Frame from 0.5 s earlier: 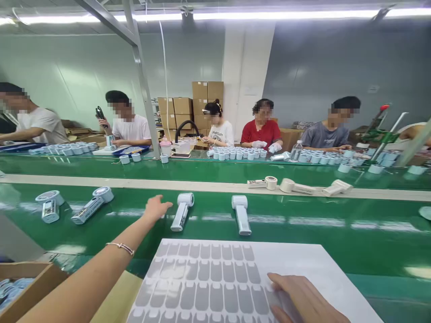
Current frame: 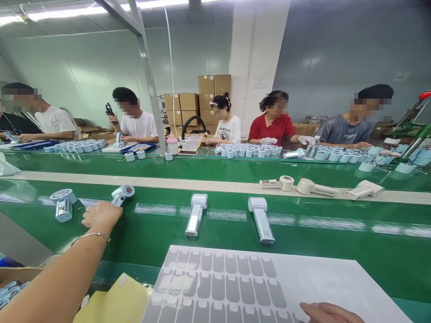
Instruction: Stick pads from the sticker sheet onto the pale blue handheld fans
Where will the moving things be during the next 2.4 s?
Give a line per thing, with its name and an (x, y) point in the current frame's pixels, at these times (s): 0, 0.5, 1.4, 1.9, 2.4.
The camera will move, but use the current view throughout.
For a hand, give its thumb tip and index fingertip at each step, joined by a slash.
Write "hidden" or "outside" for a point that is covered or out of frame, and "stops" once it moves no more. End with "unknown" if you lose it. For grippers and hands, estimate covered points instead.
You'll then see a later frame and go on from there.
pale blue handheld fan: (115, 206) (139, 206) hidden hidden hidden

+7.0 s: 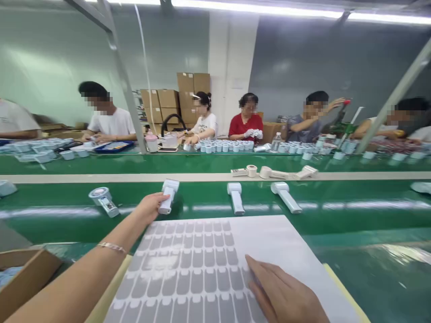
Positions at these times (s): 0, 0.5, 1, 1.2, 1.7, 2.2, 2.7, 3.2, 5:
pale blue handheld fan: (104, 201) (106, 197) (113, 209) (133, 267) outside outside outside outside outside
gray adhesive pad: hidden hidden hidden (251, 276) outside outside outside hidden hidden
left hand: (170, 186)/(171, 187) (134, 190)/(130, 187) (128, 215)/(129, 204) (137, 259)/(151, 244) (182, 304)/(184, 296) (181, 308)/(181, 306) (178, 312)/(176, 307) outside (179, 317)/(182, 303)

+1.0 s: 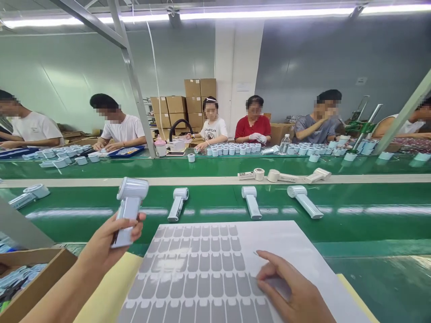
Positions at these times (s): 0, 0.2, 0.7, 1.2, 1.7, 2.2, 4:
pale blue handheld fan: (129, 211) (146, 266) outside outside outside outside outside
gray adhesive pad: hidden (260, 283) outside outside outside hidden hidden
left hand: (142, 217)/(142, 206) (150, 259)/(162, 245) (191, 306)/(193, 298) (190, 310)/(190, 308) (188, 314)/(186, 308) outside (189, 319)/(191, 305)

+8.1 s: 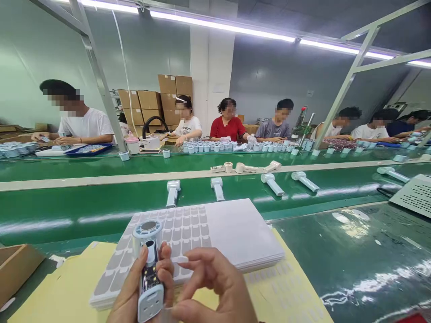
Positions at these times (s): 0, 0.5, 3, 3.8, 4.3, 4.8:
pale blue handheld fan: (150, 269) (153, 281) (154, 295) (159, 288) (153, 264) (148, 245)
gray adhesive pad: (168, 315) outside hidden hidden hidden hidden
left hand: (152, 256)/(161, 245) (156, 261)/(162, 254) (157, 286)/(155, 266) (164, 290)/(158, 263) unknown
right hand: outside/(183, 258) outside/(171, 266) outside outside outside/(172, 264) (199, 257)/(202, 222)

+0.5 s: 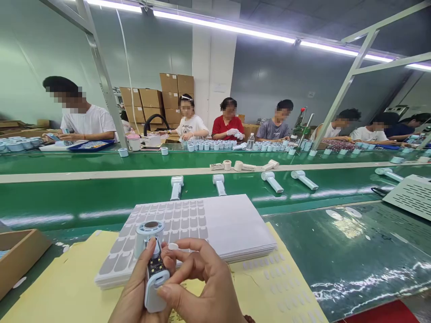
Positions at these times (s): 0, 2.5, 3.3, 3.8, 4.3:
pale blue handheld fan: (154, 265) (154, 279) (159, 271) (154, 251) (149, 234)
left hand: (157, 246)/(162, 241) (158, 269)/(155, 253) (164, 271)/(158, 249) unknown
right hand: (152, 298)/(171, 247) (156, 321)/(162, 318) (166, 302)/(172, 302) outside/(171, 247) (196, 242)/(199, 213)

